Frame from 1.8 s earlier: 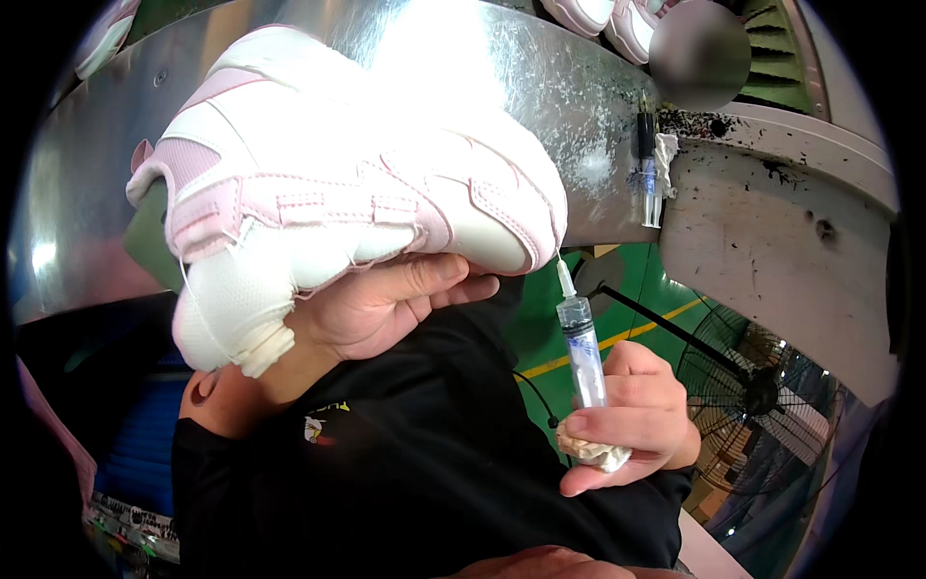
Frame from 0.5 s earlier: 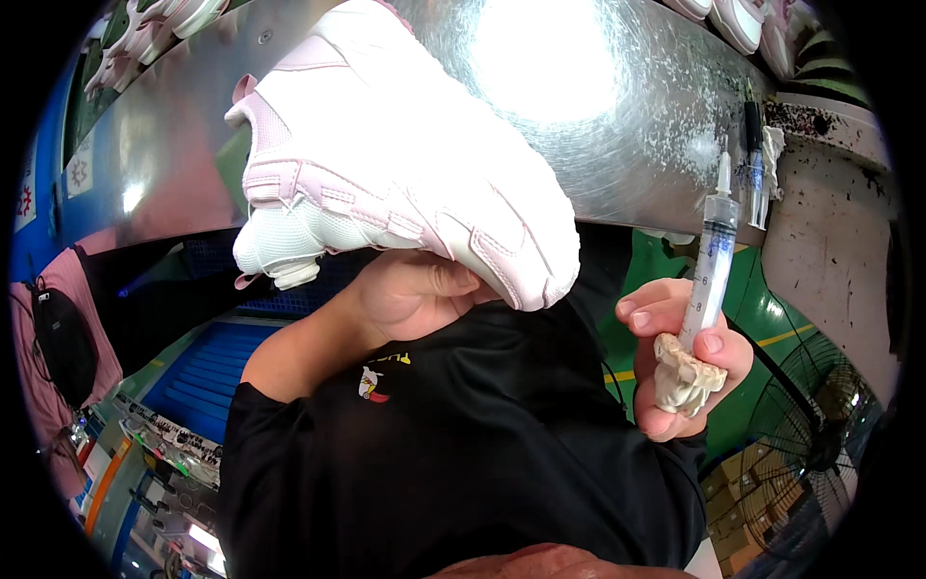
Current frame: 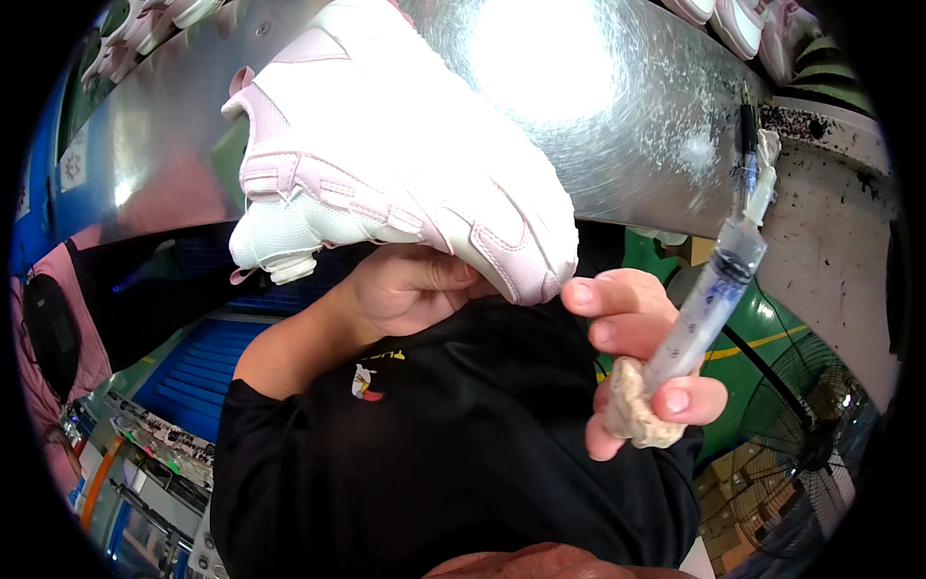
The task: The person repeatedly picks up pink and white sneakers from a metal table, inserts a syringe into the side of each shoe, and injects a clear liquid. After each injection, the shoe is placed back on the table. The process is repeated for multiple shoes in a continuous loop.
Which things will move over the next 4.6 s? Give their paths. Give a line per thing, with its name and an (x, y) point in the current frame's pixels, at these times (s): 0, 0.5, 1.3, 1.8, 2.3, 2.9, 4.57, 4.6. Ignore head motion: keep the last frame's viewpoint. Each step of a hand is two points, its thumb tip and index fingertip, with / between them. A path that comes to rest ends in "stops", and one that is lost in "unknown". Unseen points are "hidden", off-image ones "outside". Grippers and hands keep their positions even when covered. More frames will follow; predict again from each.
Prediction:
clear syringe with padded plunger: (703, 311) (737, 274) (711, 144) (692, 131) (689, 148) (679, 143) (771, 135) (780, 137)
pink and white sneaker: (398, 162) (392, 168) (350, 85) outside outside stops
pink and white sneaker: (191, 10) (191, 10) (191, 10) (191, 10) (191, 10) outside (330, 7) (317, 6)
left hand: (463, 273)/(515, 218) (466, 270)/(518, 224) (273, 230)/(316, 164) outside outside outside outside outside
right hand: (575, 439)/(668, 397) (626, 457)/(735, 339) (663, 183)/(691, 148) (641, 175)/(677, 140) (649, 185)/(679, 148) (655, 166)/(681, 135) (839, 451)/(833, 222) unknown

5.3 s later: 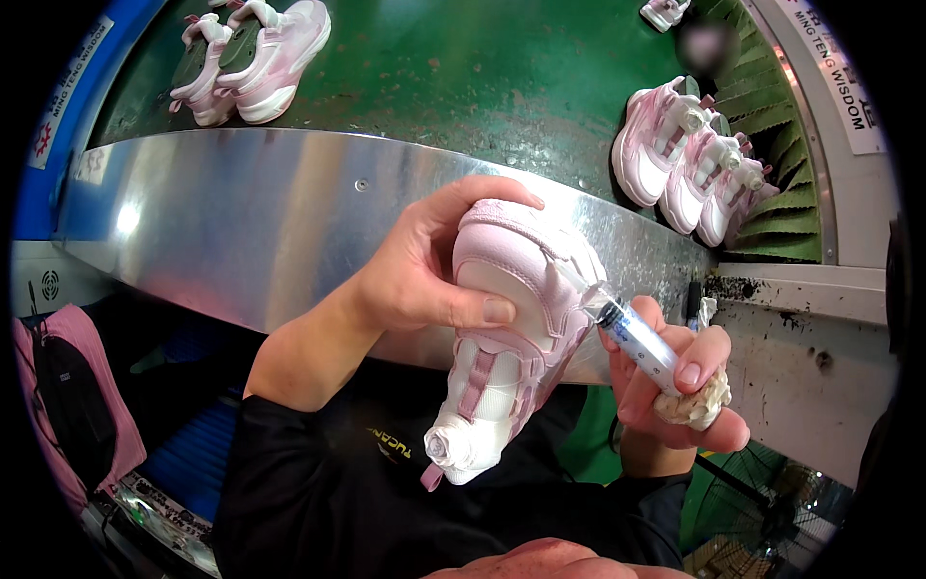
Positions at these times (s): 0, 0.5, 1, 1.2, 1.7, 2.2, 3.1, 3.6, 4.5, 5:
clear syringe with padded plunger: (644, 345) (643, 343) (637, 338) (631, 347) (606, 358) (592, 395) (582, 409) (571, 413) (535, 379) (531, 386)
pink and white sneaker: (514, 333) (513, 327) (509, 316) (507, 309) (505, 297) (499, 298) (475, 307) (474, 308) (411, 315) (421, 331)
left hand: (503, 332)/(533, 199) (499, 315)/(516, 182) (487, 291)/(505, 170) (479, 270)/(495, 158) (461, 213)/(489, 167) (438, 181)/(488, 174) (428, 153)/(473, 156) (426, 148)/(472, 160) (375, 339)/(346, 284) (398, 432)/(397, 367)
right hand: (750, 441)/(686, 382) (736, 449)/(686, 386) (723, 442)/(672, 380) (707, 445)/(660, 385) (666, 452)/(621, 394) (653, 473)/(612, 425) (639, 486)/(602, 439) (608, 493)/(586, 446) (544, 461)/(539, 415) (535, 472)/(536, 425)

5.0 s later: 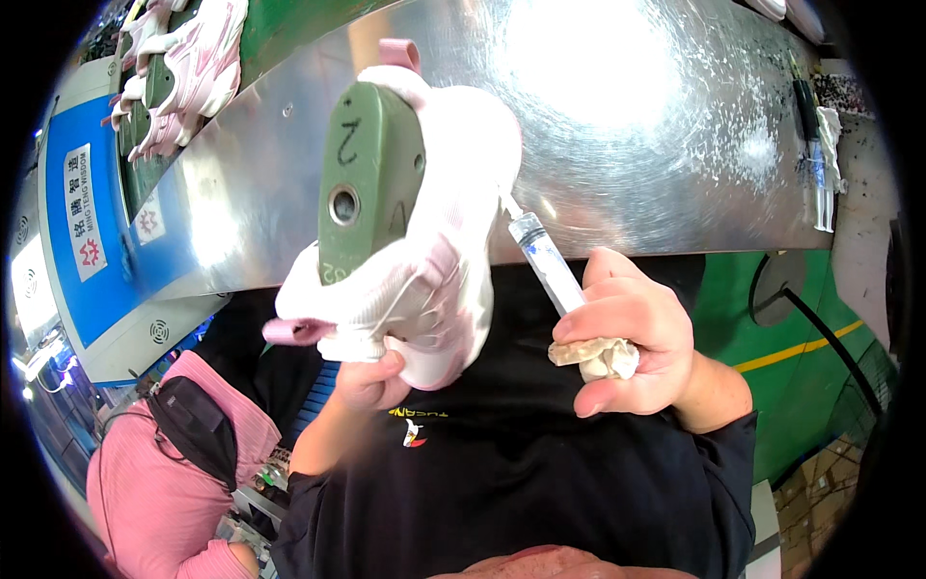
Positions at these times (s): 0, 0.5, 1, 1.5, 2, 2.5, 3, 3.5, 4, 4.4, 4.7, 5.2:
clear syringe with padded plunger: (553, 272) (579, 357) (660, 425) (697, 432) (703, 421) (673, 393) (736, 385) (724, 145) (719, 139) (709, 133) (695, 122) (724, 210)
pink and white sneaker: (412, 224) (412, 235) (453, 232) (483, 222) (484, 202) (470, 179) (450, 187) (421, 28) outside stops
pink and white sneaker: (203, 61) (203, 61) (203, 61) (203, 61) (203, 61) (203, 61) (203, 61) (203, 61) (203, 61) (203, 61) (209, 56) (344, 113)
left hand: (400, 356)/(415, 273) (467, 370)/(516, 290) (533, 361)/(570, 322) (582, 320)/(627, 286) (605, 294)/(648, 257) (611, 266)/(667, 238) (568, 298)/(620, 250) (372, 145)/(388, 86) outside (222, 89)/(198, 83) (206, 68)/(200, 73) (247, 194)/(215, 137)
right hand: (568, 414)/(562, 338) (602, 515)/(587, 425) (633, 578)/(643, 506) (630, 567)/(661, 506) (626, 512)/(659, 477) (602, 446)/(629, 433) (645, 441)/(693, 420) (683, 195)/(708, 150) (680, 201)/(703, 154) (676, 207)/(696, 162) (657, 192)/(679, 154) (688, 254)/(714, 203)

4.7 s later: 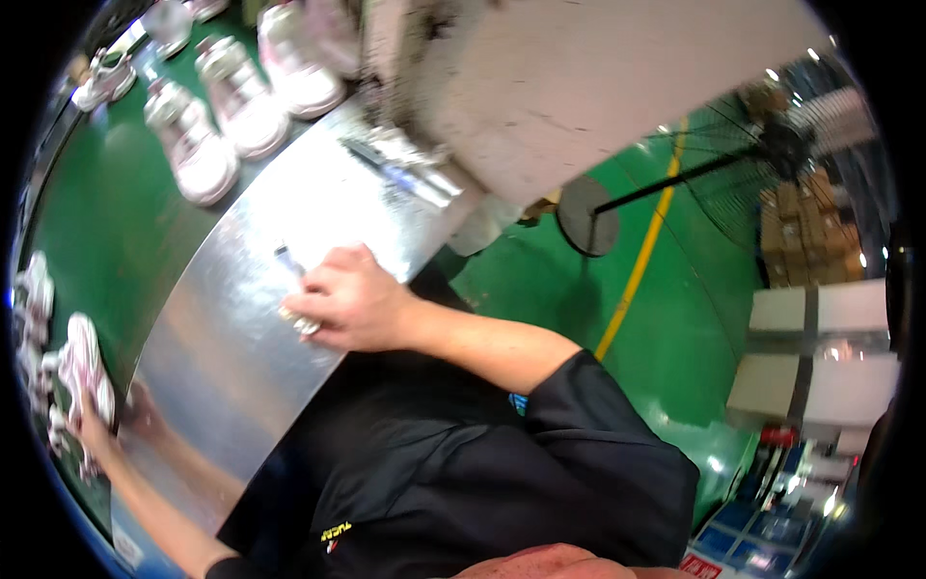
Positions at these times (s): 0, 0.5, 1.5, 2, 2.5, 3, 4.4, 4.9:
clear syringe with padded plunger: (297, 278) (355, 301) (199, 395) (163, 416) (164, 404) (209, 391) (303, 420) (308, 415)
pink and white sneaker: (84, 379) (173, 399) (205, 414) (200, 431) (200, 428) (202, 418) hidden hidden
left hand: (87, 390)/(84, 394) (156, 468)/(122, 441) (154, 431)/(125, 359) (174, 451)/(123, 378) (161, 448)/(124, 368) (151, 423)/(114, 364) unknown
right hand: (314, 333)/(296, 308) (358, 346)/(343, 307) (293, 498)/(192, 418) (172, 473)/(153, 433) (167, 462)/(161, 415) (253, 450)/(222, 411) (374, 469)/(317, 440) (378, 455)/(323, 431)

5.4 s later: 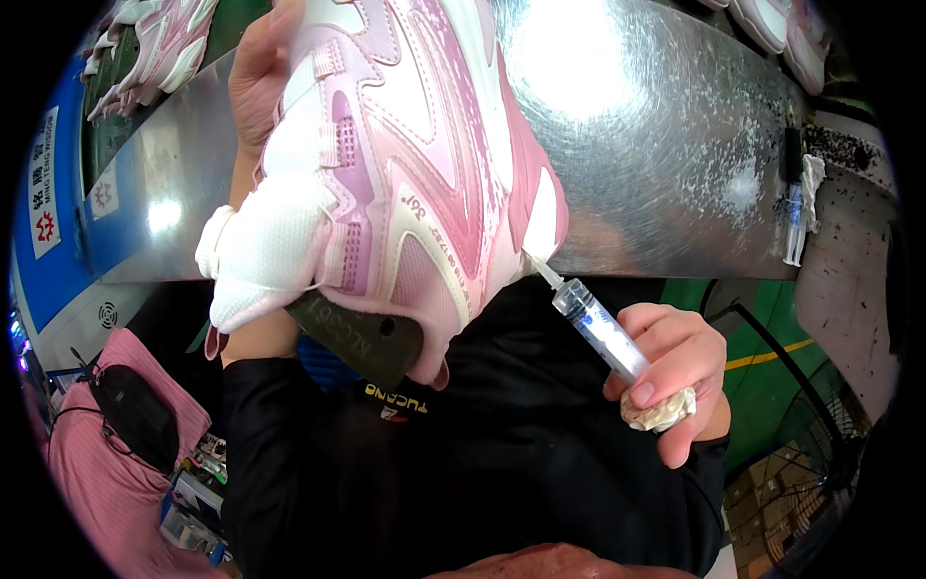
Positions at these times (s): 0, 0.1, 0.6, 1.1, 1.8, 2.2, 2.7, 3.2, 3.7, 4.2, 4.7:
clear syringe with padded plunger: (605, 333) (599, 341) (583, 322) (534, 284) (539, 363) (617, 451) (656, 443) (664, 428) (632, 404) (732, 234) (725, 159)
pink and white sneaker: hidden hidden (398, 187) (333, 221) (373, 225) (412, 240) (455, 233) (470, 219) (447, 185) (338, 219) outside
right hand: (667, 477)/(633, 397) (649, 482)/(621, 403) (608, 455)/(593, 381) (549, 413)/(545, 346) (567, 495)/(551, 430) (612, 578)/(610, 520) (597, 555)/(622, 506) (588, 506)/(620, 479) (565, 450)/(591, 443) (661, 303)/(707, 250) (667, 228)/(705, 176)

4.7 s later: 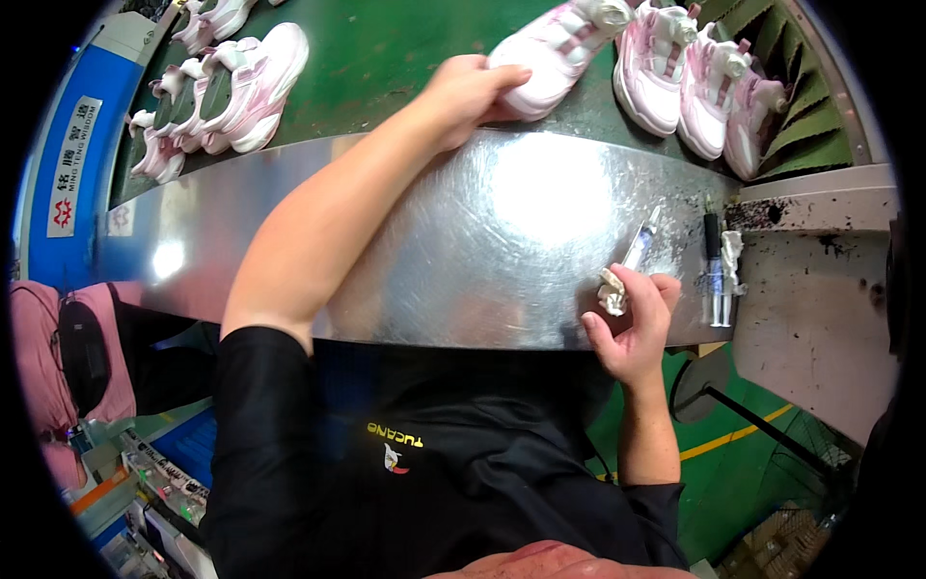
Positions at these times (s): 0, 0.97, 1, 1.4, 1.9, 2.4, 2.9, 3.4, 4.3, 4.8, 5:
clear syringe with padded plunger: (634, 255) (625, 256) (626, 255) (644, 299) (635, 333) (540, 317) (486, 285) (488, 266) (510, 326) (518, 368) (515, 380)
pink and white sneaker: (554, 58) (595, 64) stops
pink and white sneaker: (262, 90) (276, 86) (282, 96) (388, 217) (425, 233) (368, 280) (352, 289) (356, 278) (379, 262) hidden hidden
left hand: (526, 70)/(525, 76) (263, 107)/(237, 84) (260, 117)/(242, 93) (305, 269)/(273, 176) (383, 136)/(393, 93) (354, 254)/(364, 136) (348, 293)/(366, 152) (342, 262)/(364, 143) (329, 176)/(365, 131) unknown
right hand: (591, 314)/(616, 271) (586, 317)/(609, 274) (587, 317)/(610, 274) (613, 364)/(635, 313) (642, 413)/(645, 338) (669, 513)/(590, 373) (685, 470)/(524, 352) (658, 442)/(526, 325) (601, 444)/(531, 371) (588, 473)/(537, 411) (583, 484)/(535, 421)

